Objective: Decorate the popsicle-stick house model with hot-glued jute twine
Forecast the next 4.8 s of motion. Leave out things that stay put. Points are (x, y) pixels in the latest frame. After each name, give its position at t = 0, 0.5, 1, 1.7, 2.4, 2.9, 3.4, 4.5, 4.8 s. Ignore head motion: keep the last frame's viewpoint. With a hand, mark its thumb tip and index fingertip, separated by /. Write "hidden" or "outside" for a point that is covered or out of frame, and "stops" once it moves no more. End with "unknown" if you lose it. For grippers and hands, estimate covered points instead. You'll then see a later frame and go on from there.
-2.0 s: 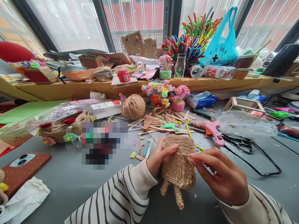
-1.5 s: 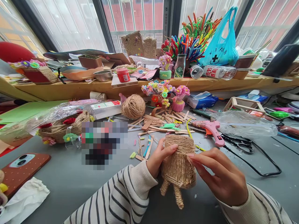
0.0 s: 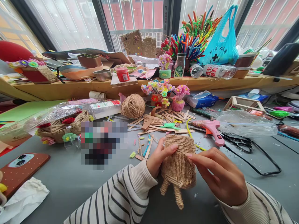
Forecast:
left hand: (177, 145)/(175, 137) (177, 145)/(175, 137) (182, 152)/(174, 137) (182, 153)/(174, 137) (172, 145)/(175, 133) (173, 148)/(180, 136) (174, 148)/(181, 136) (178, 150)/(185, 140) (178, 150)/(187, 142)
right hand: (198, 161)/(188, 156) (199, 161)/(187, 156) (198, 162)/(187, 157) (197, 162)/(188, 156) (203, 157)/(200, 153) (203, 158)/(200, 157) (202, 165)/(195, 154) (203, 163)/(196, 158) (201, 162)/(195, 160)

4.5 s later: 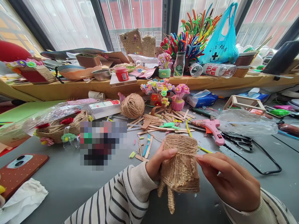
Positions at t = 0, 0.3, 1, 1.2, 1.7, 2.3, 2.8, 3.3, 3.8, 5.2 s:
right hand: (203, 163)/(196, 158) (201, 162)/(195, 160) (200, 164)/(193, 160) (199, 164)/(193, 160) (199, 163)/(191, 158) (199, 163)/(191, 158) (202, 163)/(192, 159) (201, 163)/(192, 158) (199, 163)/(191, 157) (199, 165)/(188, 149)

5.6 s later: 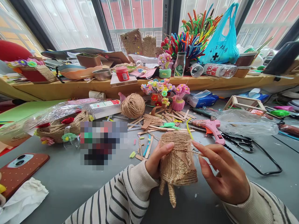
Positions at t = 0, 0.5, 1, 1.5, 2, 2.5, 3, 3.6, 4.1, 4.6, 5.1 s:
twine-wrapped house model: (178, 160) (171, 149) (173, 151) (171, 150) (169, 149) (171, 151) (172, 154) stops
small silver scissors: (195, 148) (195, 148) (195, 148) (200, 149) (214, 138) (204, 172) (201, 168) (200, 169) stops
yellow pipe cleaner: (191, 135) (191, 135) (191, 135) (191, 135) (198, 142) (204, 150) stops
left hand: (173, 143)/(180, 134) (162, 135)/(176, 134) (164, 137)/(175, 134) (163, 135)/(173, 134) (162, 136)/(167, 128) (164, 139)/(166, 129) (168, 142)/(169, 130) (167, 144)/(168, 128) (166, 142)/(166, 128) (165, 142)/(168, 129) (165, 142)/(168, 131)
right hand: (203, 161)/(194, 144) (203, 141)/(201, 141) (198, 146)/(193, 145) (201, 145)/(200, 148) (205, 148)/(209, 159) (196, 180)/(206, 182) (198, 181)/(209, 183) (197, 178)/(210, 181) (196, 177)/(209, 180) (194, 174)/(208, 179) (193, 176)/(207, 180)

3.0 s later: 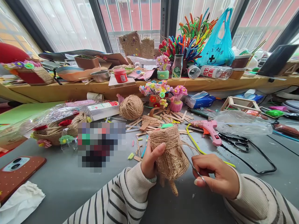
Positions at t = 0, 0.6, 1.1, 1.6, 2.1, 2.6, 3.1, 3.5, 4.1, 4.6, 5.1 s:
left hand: (165, 143)/(166, 131) (164, 145)/(165, 130) (163, 143)/(163, 129) (162, 143)/(165, 131) (162, 143)/(166, 132) (165, 144)/(164, 128) (163, 143)/(164, 129) (163, 143)/(164, 130) (163, 144)/(160, 128) stops
right hand: (194, 181)/(206, 182) (193, 178)/(206, 180) (192, 177)/(205, 180) (191, 175)/(204, 179) (189, 176)/(204, 180) (196, 180)/(201, 187) (191, 175)/(203, 183) (191, 175)/(201, 183) (194, 177)/(201, 186) (191, 176)/(201, 185) (191, 176)/(200, 183)

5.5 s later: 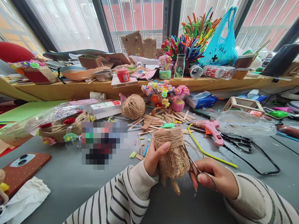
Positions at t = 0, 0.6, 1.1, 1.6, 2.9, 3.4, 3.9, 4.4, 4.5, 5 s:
right hand: (198, 178)/(197, 190) (196, 181)/(203, 184) (195, 178)/(206, 181) (192, 175)/(205, 182) (196, 177)/(205, 183) (198, 175)/(208, 183) (195, 172)/(206, 182) (191, 173)/(204, 183) stops

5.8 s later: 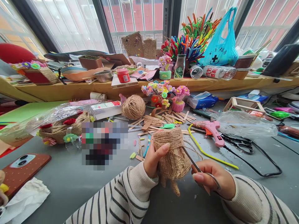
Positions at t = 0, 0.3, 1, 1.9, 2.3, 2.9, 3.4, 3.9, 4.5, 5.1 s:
twine-wrapped house model: (172, 155) (172, 155) (172, 155) (171, 154) (171, 153) (171, 153) hidden hidden (175, 160) (172, 152)
small silver scissors: (196, 166) (196, 166) (197, 166) (197, 167) (206, 140) (193, 146) stops
left hand: (166, 145)/(163, 128) (166, 144)/(163, 128) (167, 144)/(163, 127) (167, 143)/(168, 129) (165, 140)/(172, 132) (164, 140)/(171, 132) unknown
right hand: (192, 176)/(206, 184) (193, 178)/(206, 186) (198, 179)/(207, 186) (198, 181)/(208, 186) (197, 147)/(205, 158) (198, 146)/(197, 146) (194, 158)/(192, 160) (197, 155)/(196, 159) (197, 153)/(197, 156) (194, 146)/(195, 151)

